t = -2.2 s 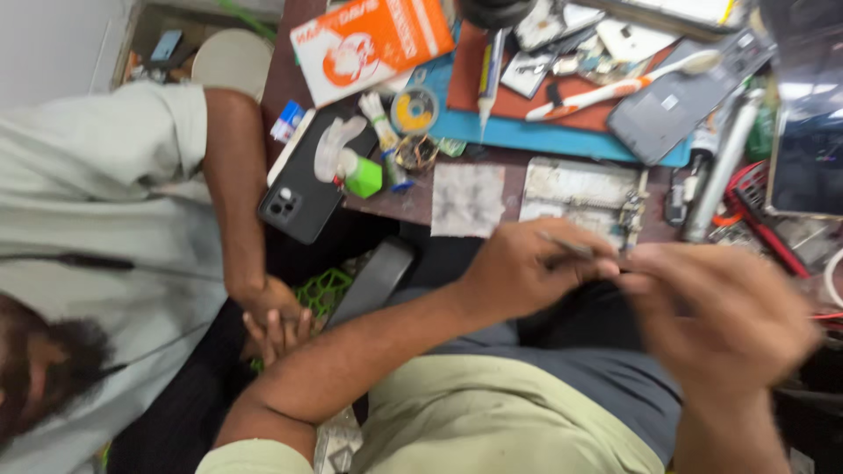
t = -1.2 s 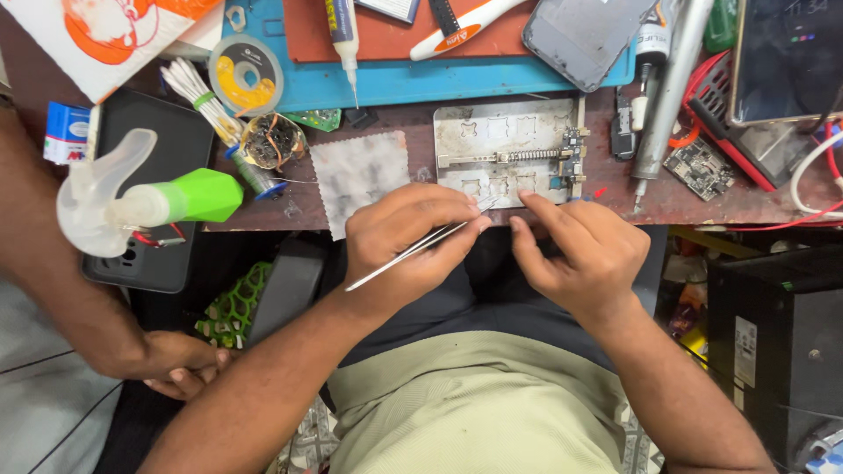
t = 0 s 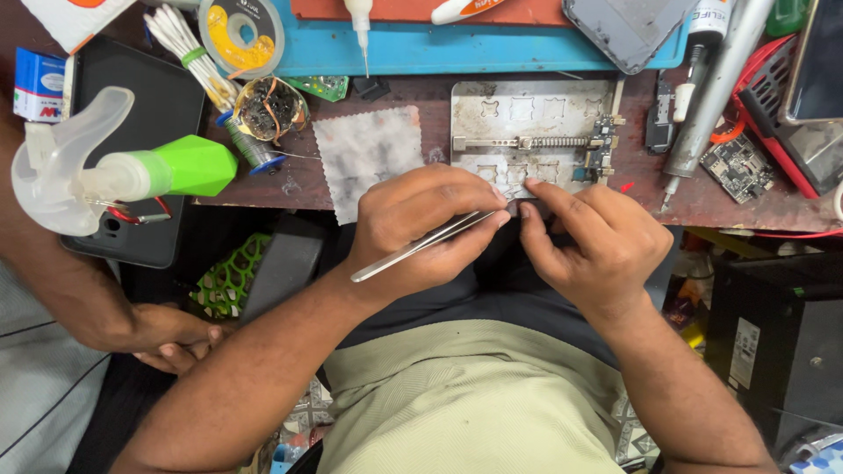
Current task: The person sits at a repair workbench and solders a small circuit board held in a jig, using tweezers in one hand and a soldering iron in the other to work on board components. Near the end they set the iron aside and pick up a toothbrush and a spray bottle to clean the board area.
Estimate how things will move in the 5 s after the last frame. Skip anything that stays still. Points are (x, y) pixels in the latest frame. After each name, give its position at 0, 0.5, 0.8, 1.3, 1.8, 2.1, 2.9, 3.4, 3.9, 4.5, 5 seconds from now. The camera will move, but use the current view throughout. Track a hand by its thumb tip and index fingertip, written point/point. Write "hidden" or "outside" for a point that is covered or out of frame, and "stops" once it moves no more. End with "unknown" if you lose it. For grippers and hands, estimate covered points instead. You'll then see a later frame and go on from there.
metal tweezers: (435, 237) (424, 238) (421, 227) (427, 222) (431, 220) (429, 218) (436, 221) (436, 221) (439, 216) (441, 209) (436, 215)
flux paste syringe: (358, 8) (358, 8) (358, 8) (358, 8) (358, 8) (358, 8) (358, 8) (358, 8) (358, 8) (358, 8) outside
left hand: (500, 217)/(491, 203) (491, 217)/(487, 194) (491, 208)/(487, 182) (495, 206)/(495, 174) (500, 206)/(497, 172) (501, 206)/(498, 170) (506, 205)/(499, 178) (506, 205)/(499, 181) (500, 201)/(496, 174) (500, 205)/(499, 177) (491, 213)/(491, 187)
right hand: (532, 197)/(534, 182) (532, 203)/(532, 186) (540, 200)/(535, 179) (538, 201)/(540, 194) (540, 198)/(542, 188) (550, 194)/(556, 190) (548, 195)/(554, 191) (549, 195)/(555, 191) (604, 178)/(616, 171) outside outside

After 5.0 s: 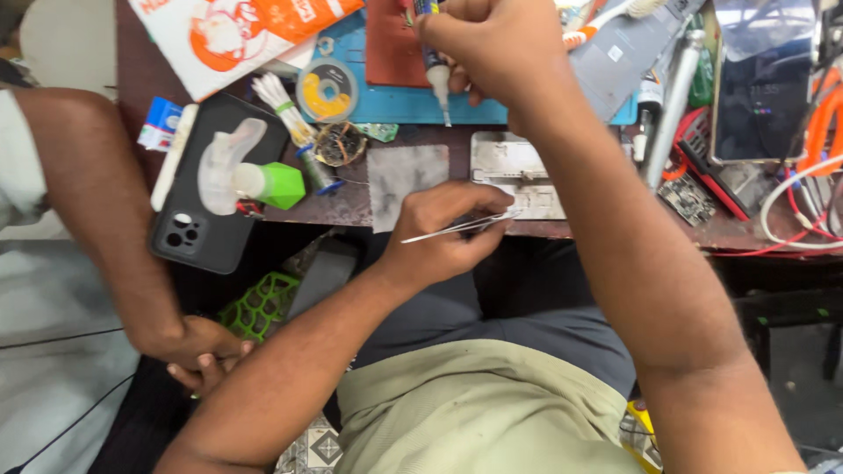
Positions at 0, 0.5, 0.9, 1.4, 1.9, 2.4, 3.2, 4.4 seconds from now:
metal tweezers: (458, 228) (460, 228) (456, 230) (461, 229) (465, 239) stops
flux paste syringe: (429, 37) (656, 152) (755, 192) (688, 194) (670, 236) (641, 246) stops
left hand: (501, 227)/(501, 205) (502, 219)/(502, 204) (508, 220)/(504, 206) (510, 218)/(507, 202) (515, 218)/(513, 205) (517, 219)/(516, 205) stops
right hand: (422, 26)/(438, 48) (671, 157)/(631, 118) outside/(760, 172) (824, 212)/(711, 205) (821, 296)/(689, 256) (797, 319)/(650, 266) (801, 308)/(654, 264) (793, 315)/(657, 262)

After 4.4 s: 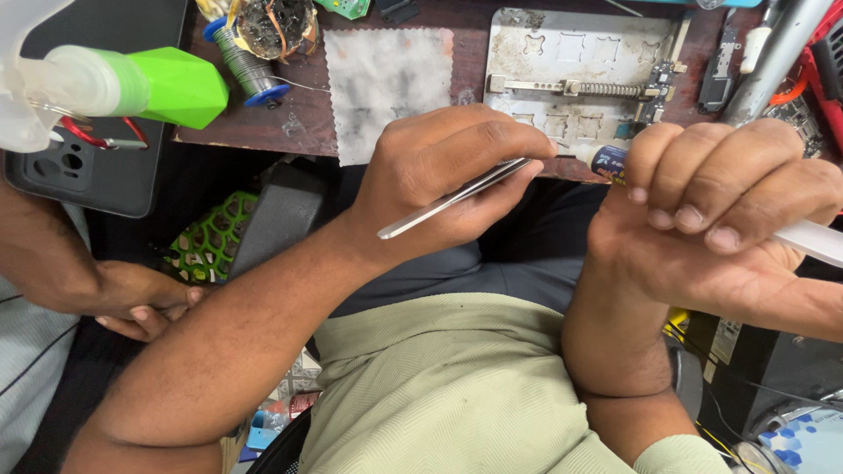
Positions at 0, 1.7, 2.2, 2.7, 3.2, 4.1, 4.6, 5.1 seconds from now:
metal tweezers: (461, 194) (447, 191) (434, 184) (436, 176) (437, 176) (436, 178) (435, 174) (436, 181)
flux paste syringe: (711, 204) hidden outside outside outside stops
left hand: (535, 164)/(540, 150) (524, 168)/(522, 151) (514, 162)/(508, 149) (508, 160)/(502, 145) (511, 162)/(509, 144) (511, 162)/(506, 146) (509, 157)/(504, 137) (514, 165)/(505, 148)

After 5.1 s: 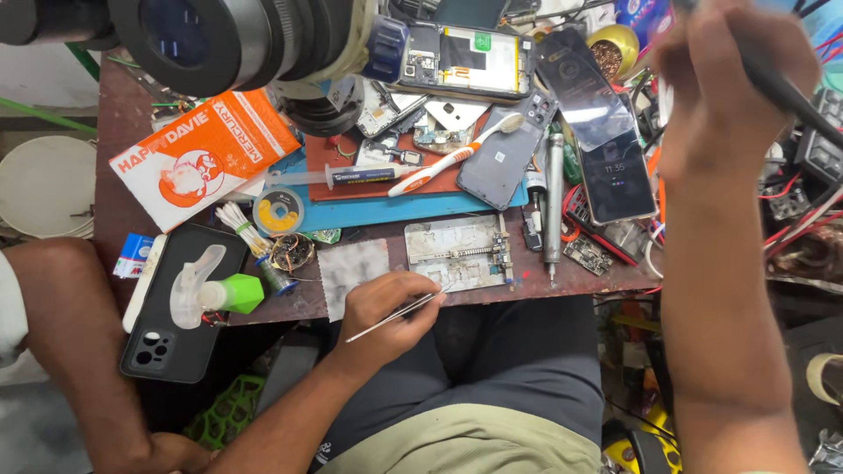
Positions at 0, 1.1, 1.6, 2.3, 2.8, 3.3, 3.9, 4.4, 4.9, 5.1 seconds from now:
metal tweezers: (396, 315) (394, 319) (398, 315) (408, 314) (413, 314) (417, 315) (416, 316) stops
black soldering iron: (764, 72) hidden hidden (561, 233) (449, 208) (430, 212) (412, 213) (409, 213) (415, 209) (484, 197)
left hand: (440, 297)/(431, 289) (441, 300)/(432, 294) (440, 299)/(431, 293) (448, 299)/(442, 289) (448, 304)/(442, 296) stops

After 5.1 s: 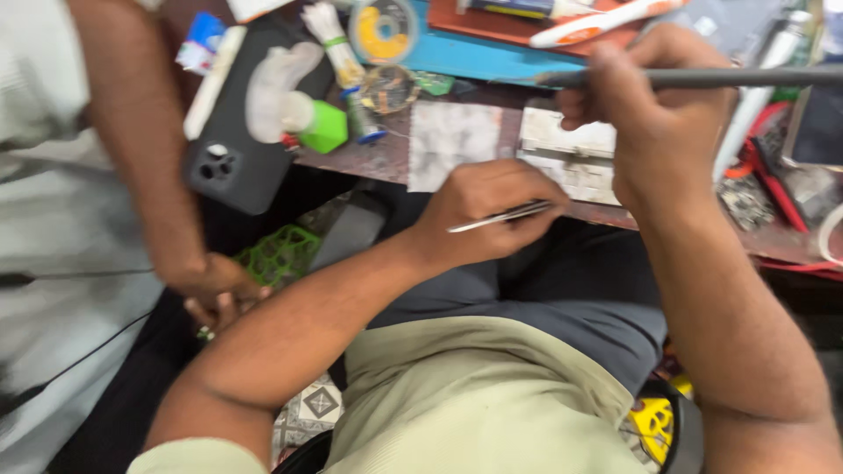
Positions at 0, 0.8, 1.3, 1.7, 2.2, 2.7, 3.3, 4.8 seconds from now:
black soldering iron: (672, 79) (644, 272) (645, 274) (645, 272) (649, 277) stops
left hand: (554, 212)/(558, 200) (552, 198)/(552, 187) (553, 198)/(556, 185) (552, 197)/(558, 184) (554, 196)/(560, 182) (556, 199)/(559, 185) (553, 197)/(557, 186) (546, 200)/(551, 189)
right hand: (603, 48)/(614, 78) (602, 237)/(617, 223) (592, 231)/(615, 236) (589, 229)/(611, 227) (589, 230)/(613, 236) (589, 229)/(614, 237) (589, 229)/(612, 236) (595, 235)/(615, 237)

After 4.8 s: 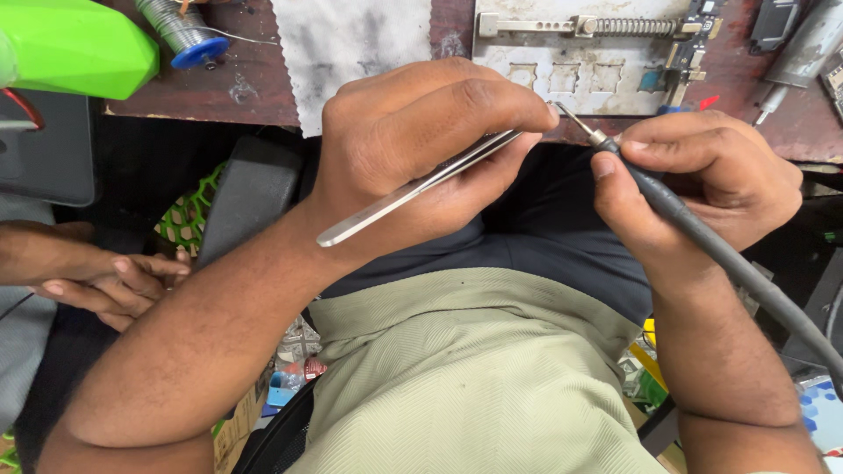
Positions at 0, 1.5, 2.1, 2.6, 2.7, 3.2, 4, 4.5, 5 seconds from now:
metal tweezers: (432, 178) (415, 147) (411, 134) (409, 136) stops
left hand: (528, 132)/(532, 122) (516, 115)/(516, 100) (520, 110)/(512, 98) (513, 112)/(512, 96) (516, 112)/(514, 96) (520, 108)/(518, 97) (516, 114)/(514, 105) stops
right hand: (608, 158)/(638, 159) (612, 164)/(640, 159) (601, 162)/(630, 158) (606, 174)/(627, 165) (606, 174)/(627, 165) (611, 174)/(632, 165) stops

